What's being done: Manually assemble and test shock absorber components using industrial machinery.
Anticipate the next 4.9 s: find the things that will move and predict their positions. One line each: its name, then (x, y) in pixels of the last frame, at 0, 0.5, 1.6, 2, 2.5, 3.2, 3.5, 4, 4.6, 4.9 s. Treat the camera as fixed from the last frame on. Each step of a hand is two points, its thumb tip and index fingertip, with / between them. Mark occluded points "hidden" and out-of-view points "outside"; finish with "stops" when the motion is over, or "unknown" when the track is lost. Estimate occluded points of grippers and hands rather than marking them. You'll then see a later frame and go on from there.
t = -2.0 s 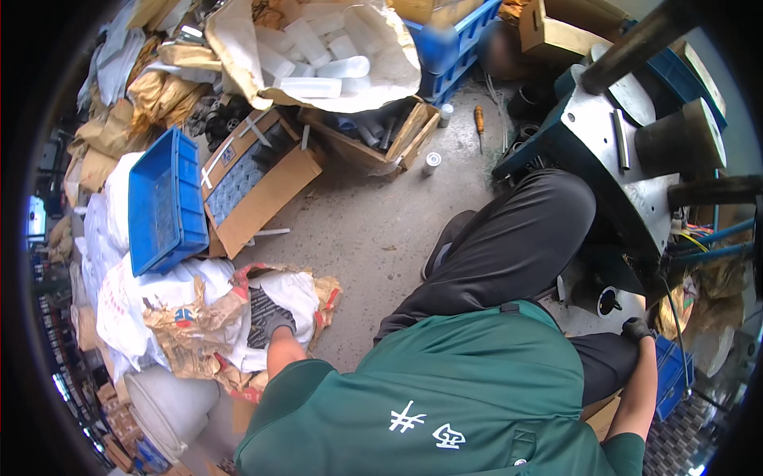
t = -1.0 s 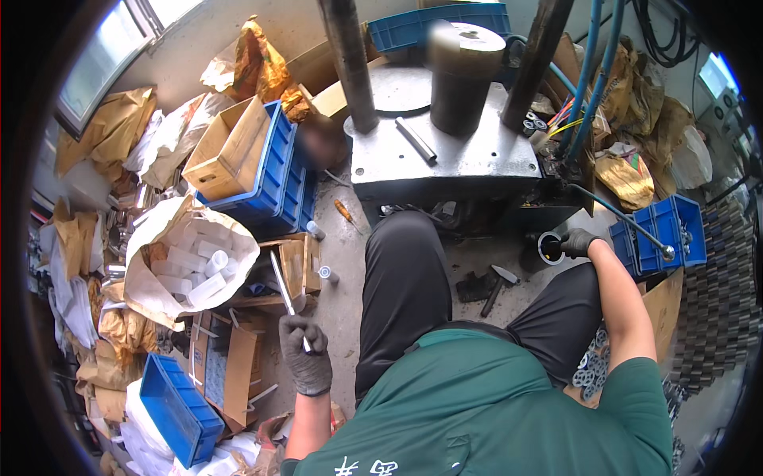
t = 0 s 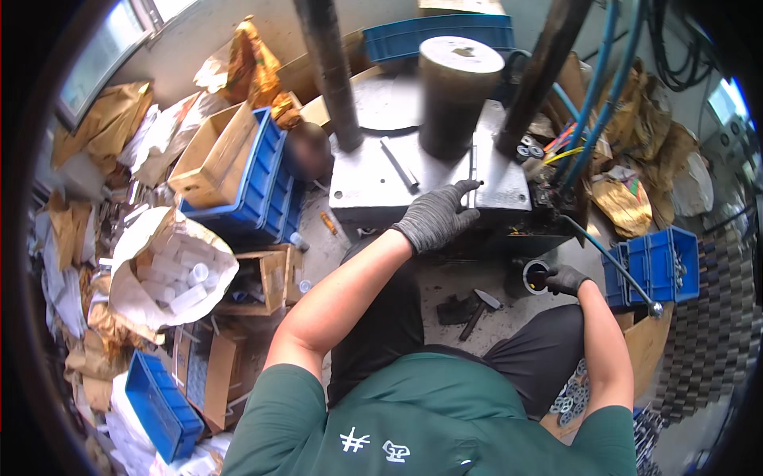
translucent plastic bearing tube: (306, 287) hidden (497, 226) (495, 228) (522, 179) (502, 142) (447, 151) (417, 197) (406, 206) (401, 211)
plastic tube cap: (305, 286) hidden hidden hidden hidden (501, 214) (470, 193) hidden hidden hidden
stack of ball bearings: hidden hidden hidden hidden (521, 182) (520, 140) (493, 158) (510, 169) stops
small dark oil brush: (545, 276) (545, 274) hidden hidden hidden hidden (561, 277) (561, 277) (561, 277) hidden
left hand: (467, 212)/(464, 189) (307, 279)/(299, 270) (492, 189)/(486, 192) (492, 196)/(488, 193) (475, 196)/(482, 208) (482, 204)/(489, 216) (436, 175)/(455, 179) (437, 183)/(442, 186) (437, 199)/(444, 185) (443, 226)/(442, 201)
right hand: (546, 282)/(544, 284) (556, 273)/(552, 275) (472, 242)/(468, 217) (487, 246)/(474, 227) (532, 171)/(536, 159) (521, 149)/(547, 122) (486, 170)/(512, 139) (478, 208)/(482, 200) (464, 210)/(467, 203) (463, 219)/(457, 209)

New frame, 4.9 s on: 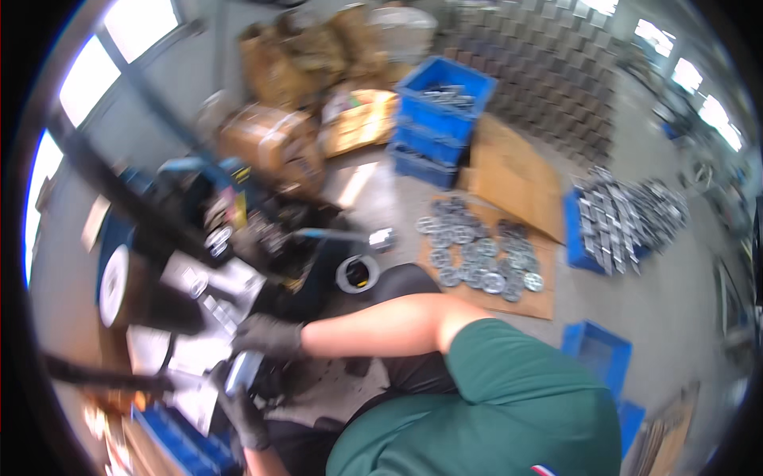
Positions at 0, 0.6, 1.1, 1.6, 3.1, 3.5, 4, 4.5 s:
stepped steel shaft: (217, 313) (217, 313) (217, 313) (211, 304) (278, 316) (376, 323) (522, 270) (486, 270)
translucent plastic bearing tube: (243, 371) outside hidden hidden hidden hidden hidden hidden
single ball bearing: hidden hidden (200, 289) (207, 286) (258, 307) hidden hidden hidden
left hand: (238, 385)/(226, 364) outside outside (257, 340)/(238, 321) (302, 361)/(298, 352) (317, 365)/(300, 344) (323, 364)/(318, 351) (323, 374)/(319, 366)
right hand: (244, 357)/(236, 356) (244, 349)/(238, 343) (232, 307)/(221, 298) (223, 290)/(208, 280) (258, 288)/(247, 271) (375, 313)/(355, 302) (531, 253)/(525, 255) (490, 264)/(492, 265)

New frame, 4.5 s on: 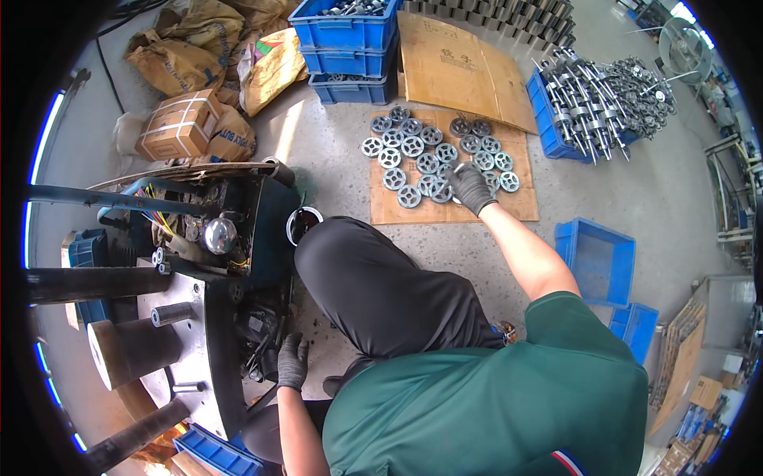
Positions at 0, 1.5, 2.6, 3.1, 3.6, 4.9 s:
stepped steel shaft: (451, 178) hidden (425, 252) (236, 371) (240, 343) (249, 332)
single ball bearing: hidden hidden (442, 240) (230, 375) (232, 344) (243, 330)
round metal gear wheel: hidden hidden (379, 278) (277, 349) (291, 327) (302, 324)
left hand: (306, 339)/(301, 331) (319, 345)/(313, 338) (303, 332)/(287, 314) (257, 351)/(254, 327) (271, 319)/(271, 313) (282, 315)/(280, 311)
right hand: (454, 170)/(458, 170) (440, 177)/(449, 176) (369, 269)/(335, 242) (270, 354)/(251, 316) (277, 320)/(299, 317) (293, 319)/(313, 318)

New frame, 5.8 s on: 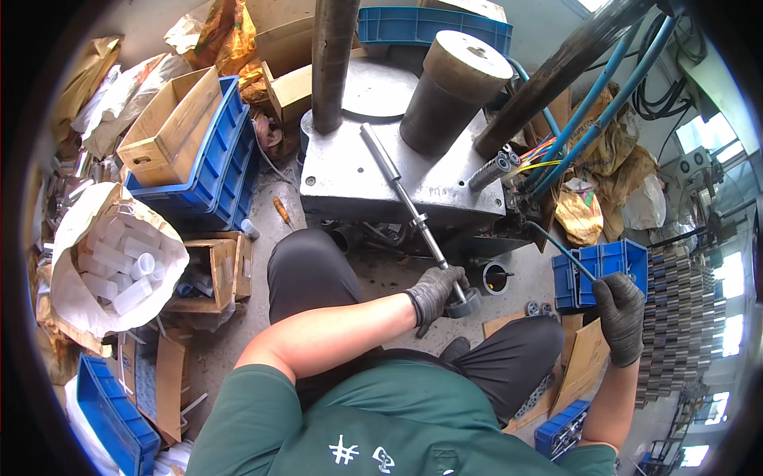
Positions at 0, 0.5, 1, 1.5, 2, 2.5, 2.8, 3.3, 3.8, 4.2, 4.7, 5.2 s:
stepped steel shaft: (427, 236) (407, 199) (423, 141) outside outside outside outside outside outside outside outside outside
single ball bearing: (420, 220) (397, 180) (417, 119) outside outside outside outside outside outside outside outside outside
round metal gear wheel: (463, 303) (447, 263) (442, 216) (473, 37) (469, 53) (473, 50) (475, 50) (475, 50) (475, 51) (477, 51) (476, 54) (470, 49)
short steel sleeve: (380, 152) (369, 139) (388, 39) outside outside outside outside outside outside outside outside outside
blue press lever with ball knob: (570, 256) (571, 255) (567, 256) (566, 251) (563, 258) (557, 264) (554, 269) (551, 273) (562, 263) (586, 235) (552, 273) (551, 276)
left hand: (464, 272)/(467, 283) (444, 234)/(445, 241) (449, 191)/(447, 177) (485, 21)/(482, 19) (485, 35)/(478, 30) (490, 32)/(482, 25) (491, 33)/(485, 23) (491, 28)/(481, 21) (490, 24)/(479, 23) (496, 26)/(483, 25) (493, 28)/(481, 27) (477, 5)/(473, 21)
right hand: (594, 288)/(597, 289) (607, 302)/(602, 289) (606, 284)/(607, 273) (602, 275)/(610, 247) (588, 306)/(582, 287) (578, 322)/(573, 308) (569, 336)/(566, 325) (561, 342)/(557, 337) (597, 296)/(596, 286) (646, 212)/(654, 194) (562, 339)/(559, 331) (561, 340)/(559, 338)

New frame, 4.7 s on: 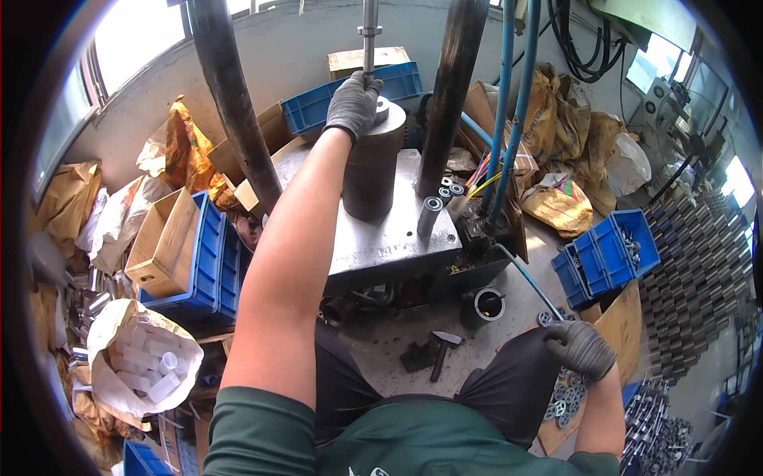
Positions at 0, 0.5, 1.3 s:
stepped steel shaft: (370, 46) (368, 53) (370, 65)
single ball bearing: (370, 30) (369, 36) (371, 49)
short steel sleeve: (371, 12) (369, 21) (372, 30)
left hand: (378, 81)/(371, 85) (357, 67)/(365, 81) (360, 82)/(367, 83)

